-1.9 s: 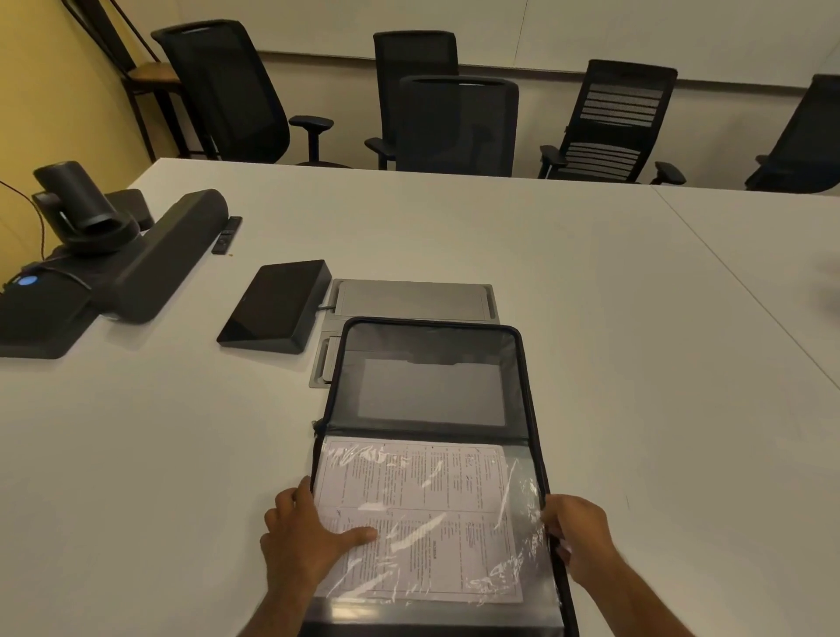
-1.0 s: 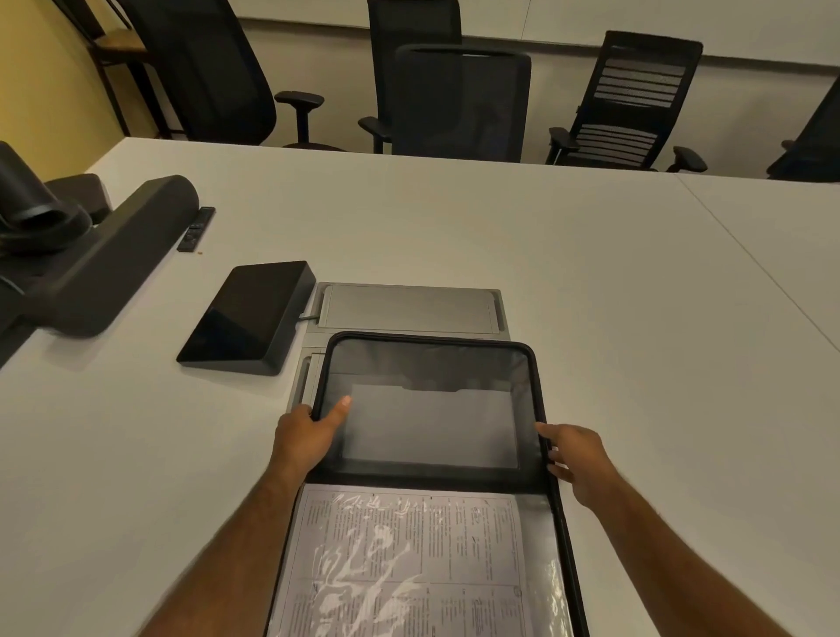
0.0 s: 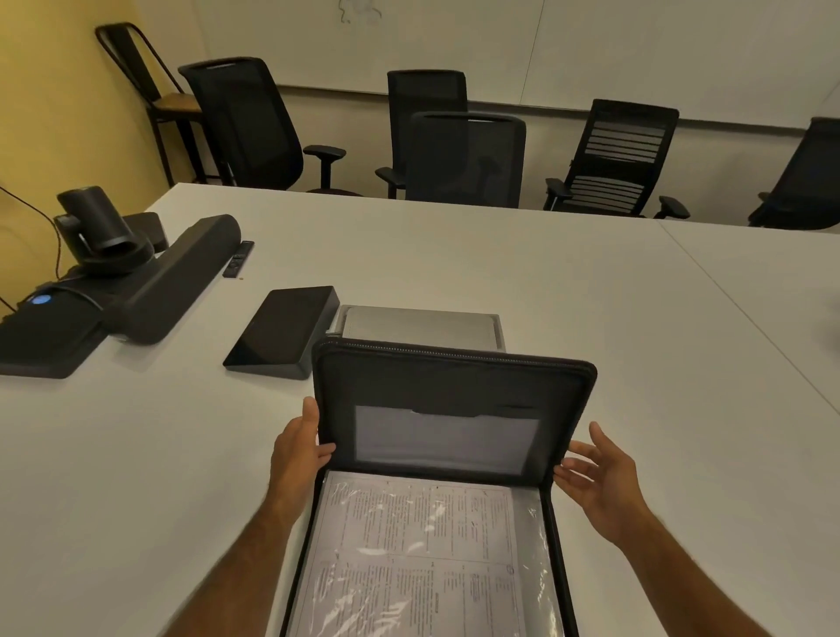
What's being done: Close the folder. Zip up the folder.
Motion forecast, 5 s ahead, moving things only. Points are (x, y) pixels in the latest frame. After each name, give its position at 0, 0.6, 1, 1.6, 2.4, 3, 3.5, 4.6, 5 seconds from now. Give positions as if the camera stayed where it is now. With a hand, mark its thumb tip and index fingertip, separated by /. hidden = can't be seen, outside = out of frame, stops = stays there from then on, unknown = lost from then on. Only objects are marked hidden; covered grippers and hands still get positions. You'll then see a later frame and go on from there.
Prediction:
navy blue zip folder: (433, 506) (433, 577) (433, 595) (434, 599) (438, 595) (434, 585) (448, 594) (456, 587) (457, 599)
left hand: (310, 403)/(318, 414) (291, 491)/(301, 494) (287, 596)/(289, 557) outside/(307, 568) (392, 555)/(398, 474) (395, 582)/(361, 514) (403, 614)/(359, 523) (416, 623)/(362, 546) outside
right hand: (588, 430)/(565, 443) (601, 515)/(586, 513) (581, 622)/(575, 595) outside/(575, 604) outside outside outside/(533, 606) outside/(544, 588) outside

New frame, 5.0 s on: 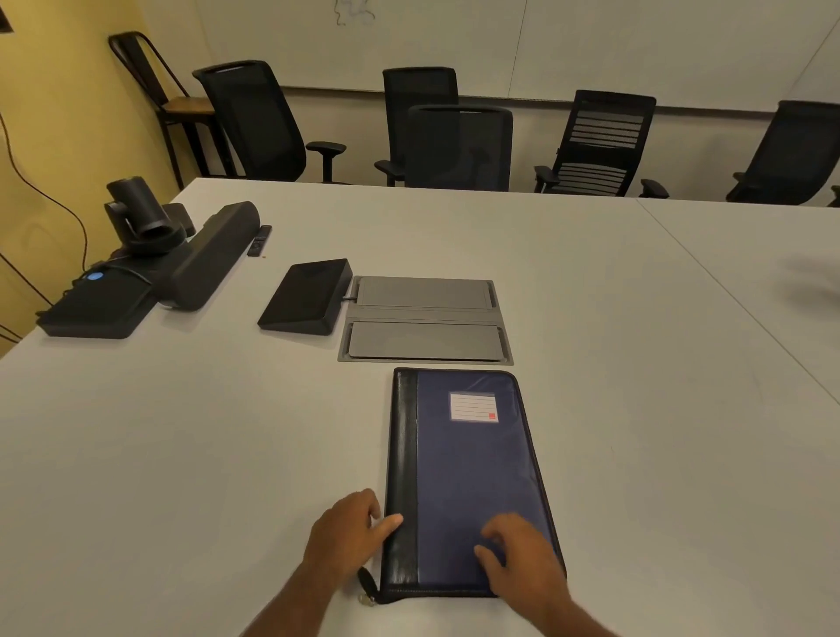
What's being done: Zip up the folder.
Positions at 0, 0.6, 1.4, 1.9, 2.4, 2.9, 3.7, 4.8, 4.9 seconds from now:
left hand: (397, 518)/(377, 519) (378, 614)/(380, 605) (373, 615)/(378, 610) (358, 600)/(364, 593) (432, 596)/(435, 527) (430, 588)/(417, 545) (426, 612)/(414, 566) (536, 603)/(564, 540) (537, 602)/(565, 539)
right hand: (472, 559)/(482, 553) (377, 628)/(386, 612) (391, 619)/outside (437, 600)/(448, 621) (441, 597)/(453, 618) (478, 599)/(494, 625) (558, 601)/(571, 624) (561, 579)/(574, 583) (565, 571)/(577, 573)

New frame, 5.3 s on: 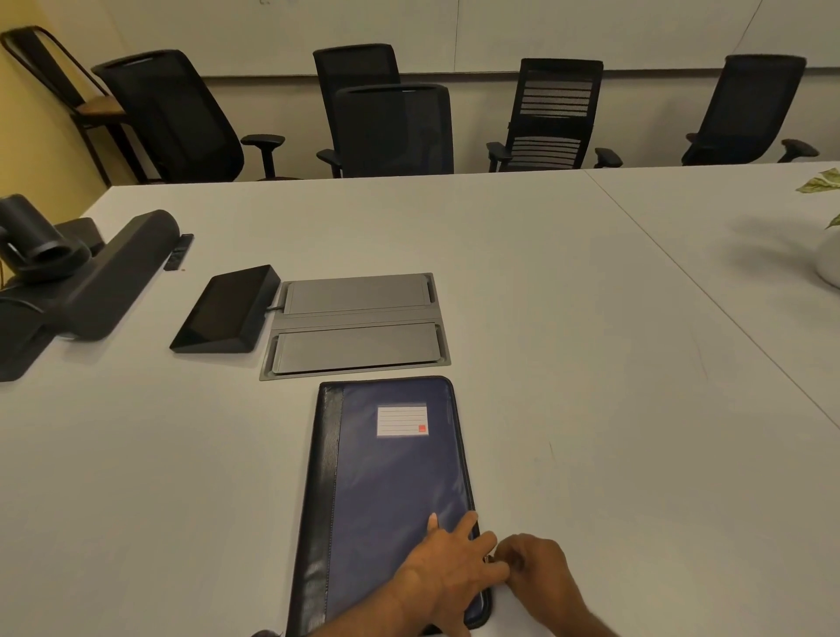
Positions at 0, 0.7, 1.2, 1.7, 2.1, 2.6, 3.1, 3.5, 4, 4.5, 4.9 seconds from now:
navy blue zip folder: (390, 496) (391, 493) (390, 489) (389, 489) (389, 487) (391, 479) (388, 474) stops
left hand: (468, 624)/(494, 570) (424, 539)/(476, 475) (426, 537)/(475, 476) (482, 496)/(469, 476) (483, 486)/(475, 472) (467, 448)/(469, 441) (454, 395)/(458, 393) (452, 397)/(457, 395) (457, 394)/(459, 389) (455, 387)/(456, 381) (461, 396)/(463, 390)
right hand: (497, 573)/(496, 579) (484, 557)/(498, 573) (484, 500)/(484, 509) (486, 487)/(487, 497) (483, 517)/(479, 517) (474, 522)/(477, 519) (470, 517)/(479, 520) (459, 456)/(464, 460) (454, 421)/(454, 425) stops

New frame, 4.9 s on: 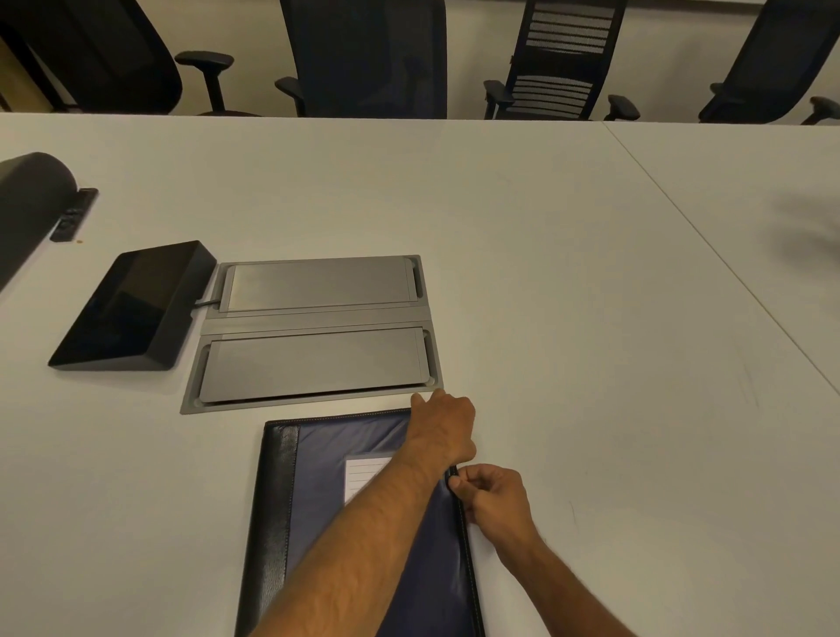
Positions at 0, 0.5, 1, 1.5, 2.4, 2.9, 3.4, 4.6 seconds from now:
left hand: (458, 439)/(460, 429) (460, 446)/(465, 446) (437, 403)/(433, 398) (387, 400)/(382, 401) (371, 401)/(368, 406) (394, 396)/(386, 405) (356, 396)/(349, 405) (273, 407)/(260, 419)
right hand: (453, 480)/(448, 487) (455, 482)/(452, 493) (454, 483)/(449, 491) (455, 483)/(450, 491) (443, 416)/(445, 437) stops

